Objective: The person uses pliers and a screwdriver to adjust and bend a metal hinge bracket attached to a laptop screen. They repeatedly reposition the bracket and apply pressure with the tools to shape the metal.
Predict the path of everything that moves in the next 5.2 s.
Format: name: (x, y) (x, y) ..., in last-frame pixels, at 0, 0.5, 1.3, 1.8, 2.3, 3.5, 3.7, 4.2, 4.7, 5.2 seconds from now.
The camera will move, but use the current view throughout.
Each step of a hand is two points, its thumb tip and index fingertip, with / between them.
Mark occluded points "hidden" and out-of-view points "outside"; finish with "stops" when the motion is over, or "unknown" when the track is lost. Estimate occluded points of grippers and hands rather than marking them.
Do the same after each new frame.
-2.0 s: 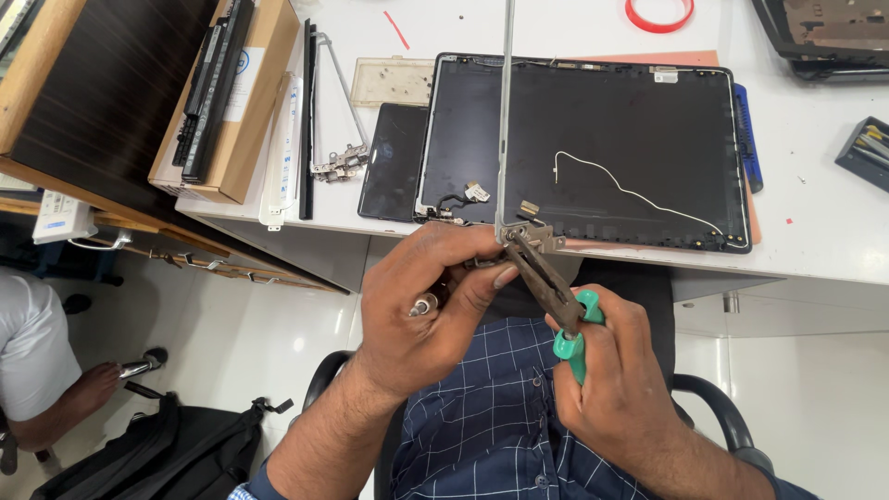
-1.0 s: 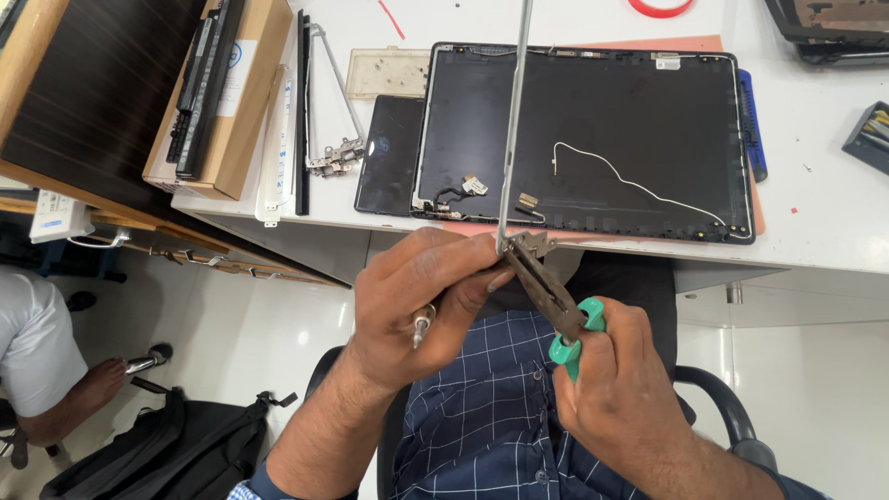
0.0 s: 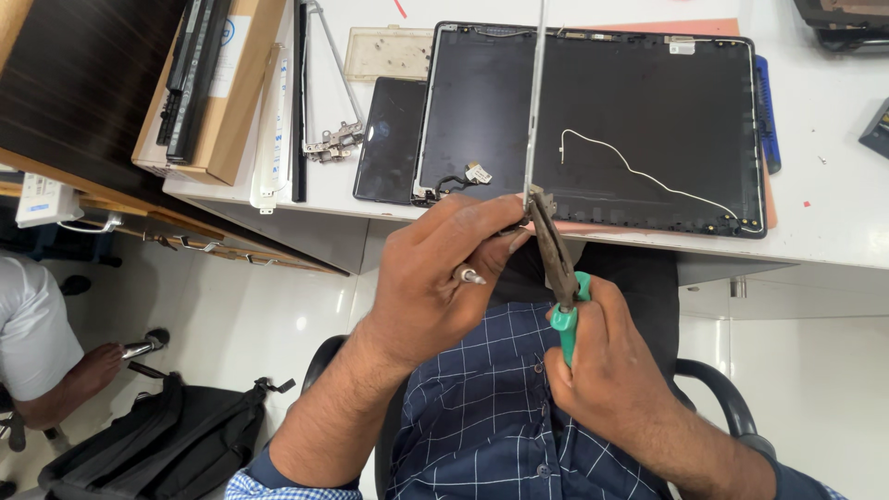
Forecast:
green-handled needle-nose pliers: (563, 285) (558, 275) (555, 258) (661, 208) (681, 221) (593, 272) (603, 266) (612, 255) (605, 277) (615, 285)
metal hinge bracket with long arm: (531, 153) (523, 142) (537, 141) (547, 143) (647, 205) (547, 131) (551, 134) (556, 149) (581, 190) (580, 207)
precision screwdriver with red cap: (463, 275) (470, 252) (482, 217) (482, 219) (514, 236) (453, 231) (443, 219) (438, 219) (443, 245) (444, 259)
left hand: (514, 240)/(521, 204) (506, 225)/(517, 189) (515, 203)/(518, 165) (532, 206)/(532, 177) (562, 243)/(583, 222) (517, 242)/(520, 210) (511, 235)/(505, 215) (507, 230)/(511, 208) (520, 274)/(524, 245) (520, 288)/(527, 257)
right hand: (561, 350)/(570, 310) (559, 344)/(563, 313) (557, 334)/(555, 308) (617, 292)/(629, 256) (627, 301)/(641, 272) (612, 365)/(596, 318) (620, 351)/(617, 328) (623, 306)/(612, 272) (611, 303)/(610, 287) (621, 307)/(627, 300)

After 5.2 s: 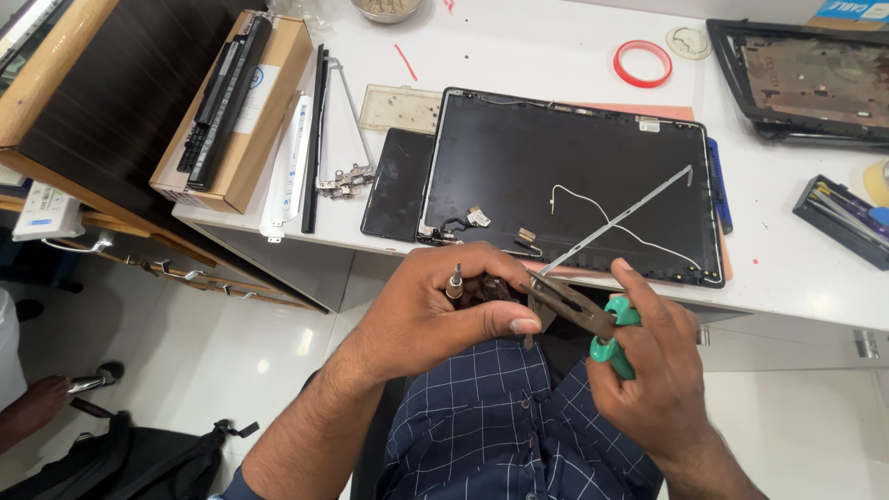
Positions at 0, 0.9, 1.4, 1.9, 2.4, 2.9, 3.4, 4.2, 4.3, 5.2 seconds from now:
green-handled needle-nose pliers: (599, 324) (622, 384) (617, 398) (583, 407) (580, 413) (582, 413) (575, 412) (573, 407) stops
metal hinge bracket with long arm: (576, 249) (580, 258) (582, 262) (611, 288) (620, 303) (619, 305) stops
precision screwdriver with red cap: (454, 289) (441, 308) (440, 313) (459, 320) (453, 320) (451, 321) (451, 325) (451, 320) (450, 320) (452, 313)
left hand: (523, 317)/(528, 290) (520, 340)/(524, 310) (518, 350)/(521, 317) (532, 370)/(535, 336) (525, 373)/(530, 347) (523, 376)/(530, 349) (524, 375)/(524, 351) (527, 364)/(526, 349) stops
right hand: (604, 345)/(610, 337) (641, 446)/(615, 415) (634, 454)/(611, 440) (615, 463)/(591, 461) (607, 465)/(597, 463) (609, 464)/(596, 458) (601, 459)/(591, 459) (594, 456)/(581, 452) (591, 455)/(578, 451) (593, 454)/(552, 447)

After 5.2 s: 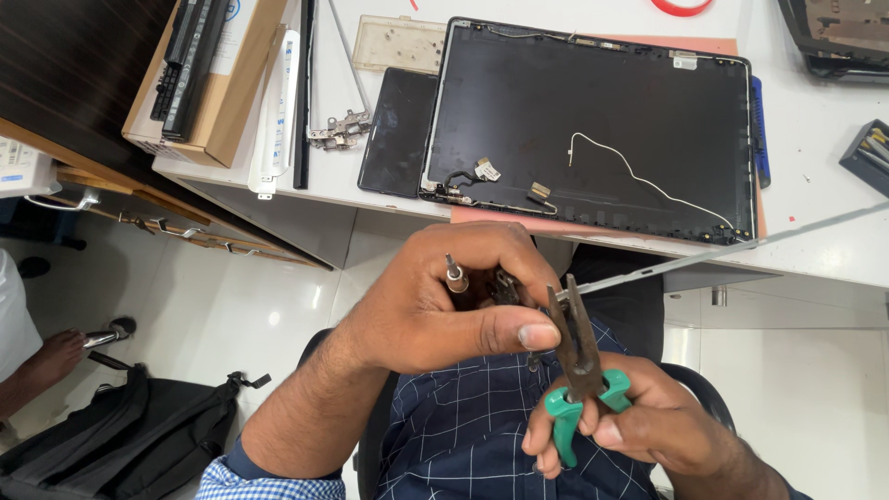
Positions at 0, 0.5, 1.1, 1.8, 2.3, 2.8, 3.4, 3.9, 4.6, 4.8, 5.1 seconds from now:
green-handled needle-nose pliers: (582, 371) (577, 373) (581, 371) (623, 349) (622, 344) (653, 330) (647, 329) (604, 348) stops
metal hinge bracket with long arm: (642, 272) (634, 279) (640, 281) (635, 219) (632, 228) (628, 211) (608, 197) (606, 195) (611, 203) stops
precision screwdriver with red cap: (457, 281) (453, 279) (457, 281) (470, 272) (475, 273) (509, 318) (492, 310) (436, 268) stops
left hand: (539, 333)/(533, 316) (541, 342)/(527, 316) (542, 345)/(530, 321) (560, 301)/(549, 275) (557, 294)/(549, 270) (535, 279)/(548, 267) (525, 274)/(553, 260) (518, 268)/(519, 250) (524, 282)/(519, 263) stops
right hand: (605, 423)/(562, 415) (604, 423)/(540, 393) (612, 424)/(564, 406) (637, 413)/(614, 394) (635, 412)/(617, 387) (659, 396)/(652, 379) (655, 392)/(648, 375) (627, 403)/(614, 390) (623, 404)/(607, 392) stops

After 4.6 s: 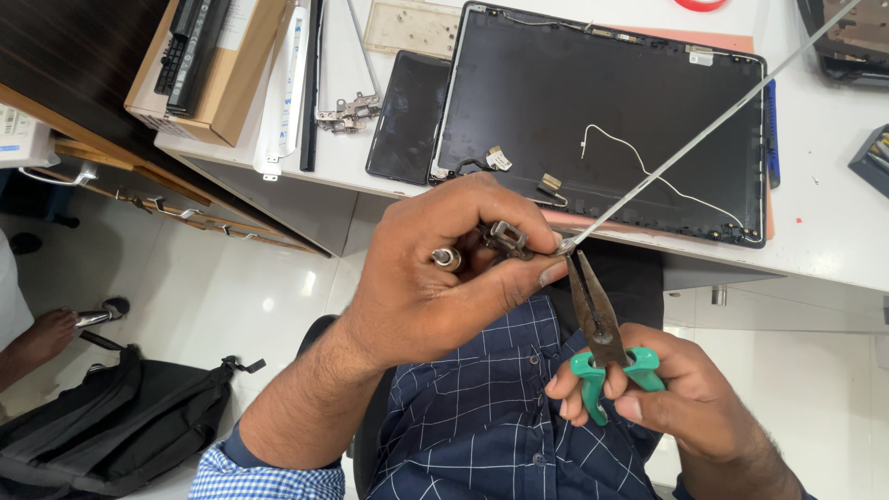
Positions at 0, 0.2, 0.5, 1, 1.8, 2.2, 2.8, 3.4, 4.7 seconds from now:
metal hinge bracket with long arm: (632, 194) (631, 198) (631, 200) (637, 206) (657, 266) (652, 243) (655, 253) (658, 257) (662, 268)
precision screwdriver with red cap: (447, 258) (449, 259) (448, 257) (448, 257) (481, 248) (485, 242) (485, 243) (485, 246) (491, 250)
left hand: (538, 272)/(535, 253) (538, 272)/(535, 253) (541, 273)/(533, 256) (540, 279)/(538, 256) (570, 311)/(563, 283) (571, 298)/(563, 268) (571, 293)/(564, 267) (571, 298)/(564, 275) (576, 307)/(571, 282)
right hand: (626, 399)/(609, 386) (627, 400)/(612, 388) (626, 399)/(612, 390) (628, 401)/(612, 391) (636, 404)/(583, 375) (624, 397)/(606, 393) (620, 401)/(593, 399) (612, 404)/(593, 404) (616, 410)/(608, 417)

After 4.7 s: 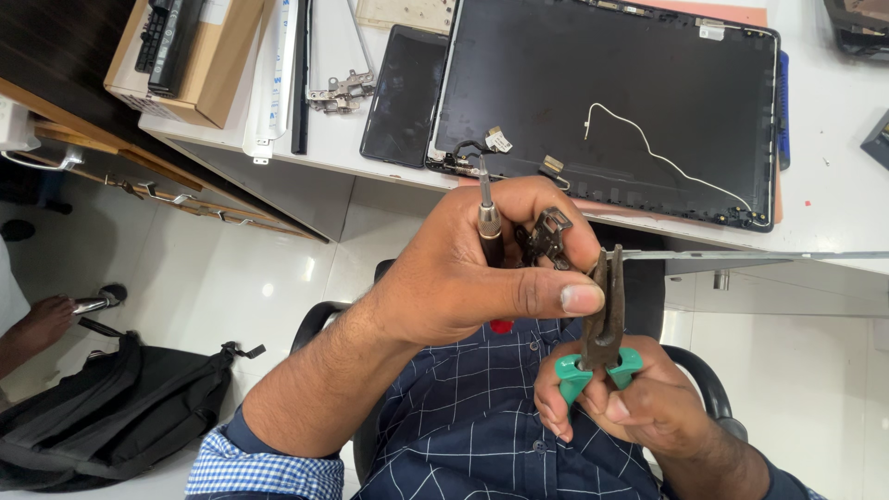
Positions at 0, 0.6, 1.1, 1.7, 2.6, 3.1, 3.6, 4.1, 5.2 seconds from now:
green-handled needle-nose pliers: (601, 344) (601, 345) (602, 353) (593, 356) (598, 365) (595, 368) (602, 369) (606, 368) (672, 354)
metal hinge bracket with long arm: (670, 254) (671, 256) (669, 252) (663, 265) (674, 259) (676, 224) (687, 264) (691, 272) (643, 262)
precision screwdriver with red cap: (490, 236) (491, 237) (490, 238) (488, 238) (483, 240) (482, 233) (493, 246) (492, 249) (480, 255)
left hand: (579, 295)/(574, 268) (583, 296)/(575, 274) (581, 296)/(577, 272) (583, 310)/(569, 281) (577, 308)/(580, 281) (569, 268)/(585, 253) (582, 302)/(591, 284) (585, 306)/(588, 295) (601, 302)/(598, 282)
right hand: (617, 398)/(608, 404) (616, 401)/(606, 405) (618, 409)/(587, 410) (609, 405)/(581, 407) (614, 416)/(589, 418) (600, 426)/(598, 423) (594, 422)/(604, 424) (589, 418)/(602, 416) (639, 401)/(637, 396)

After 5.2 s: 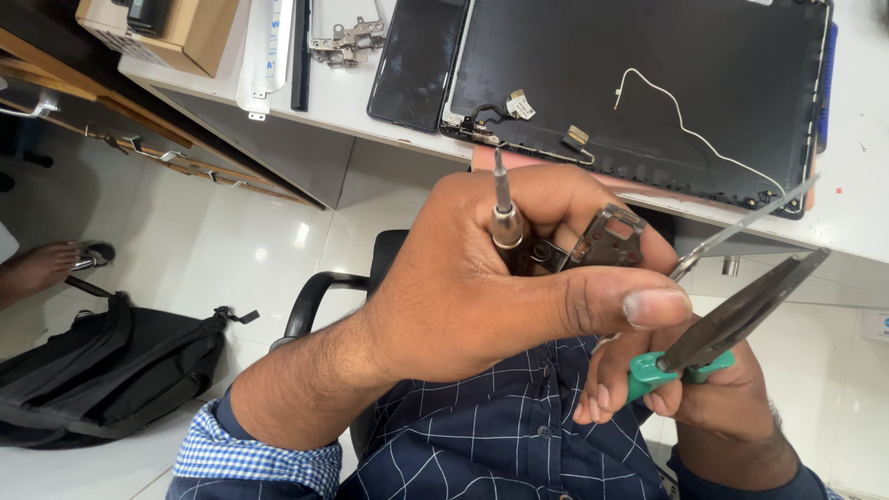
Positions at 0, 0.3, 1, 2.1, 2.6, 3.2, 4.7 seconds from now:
green-handled needle-nose pliers: (694, 344) (661, 352) (641, 357) (631, 372) (631, 373) (627, 363) (631, 359)
metal hinge bracket with long arm: (702, 250) (704, 261) (694, 267) (695, 298) (705, 294) (692, 286) (736, 260)
precision screwdriver with red cap: (508, 233) (514, 230) (499, 228) (498, 237) (503, 233) (489, 224) (503, 228)
left hand: (654, 294)/(638, 269) (663, 299)/(636, 288) (638, 303)/(613, 286) (629, 329)/(609, 304) (632, 325)/(619, 300) (624, 310)/(602, 292) (637, 310)/(632, 278)
right hand: (656, 391)/(654, 385) (634, 404)/(622, 392) (630, 405)/(599, 412) (611, 412)/(585, 418) (607, 417)/(577, 414) (625, 421)/(589, 420) (604, 401)/(567, 389)

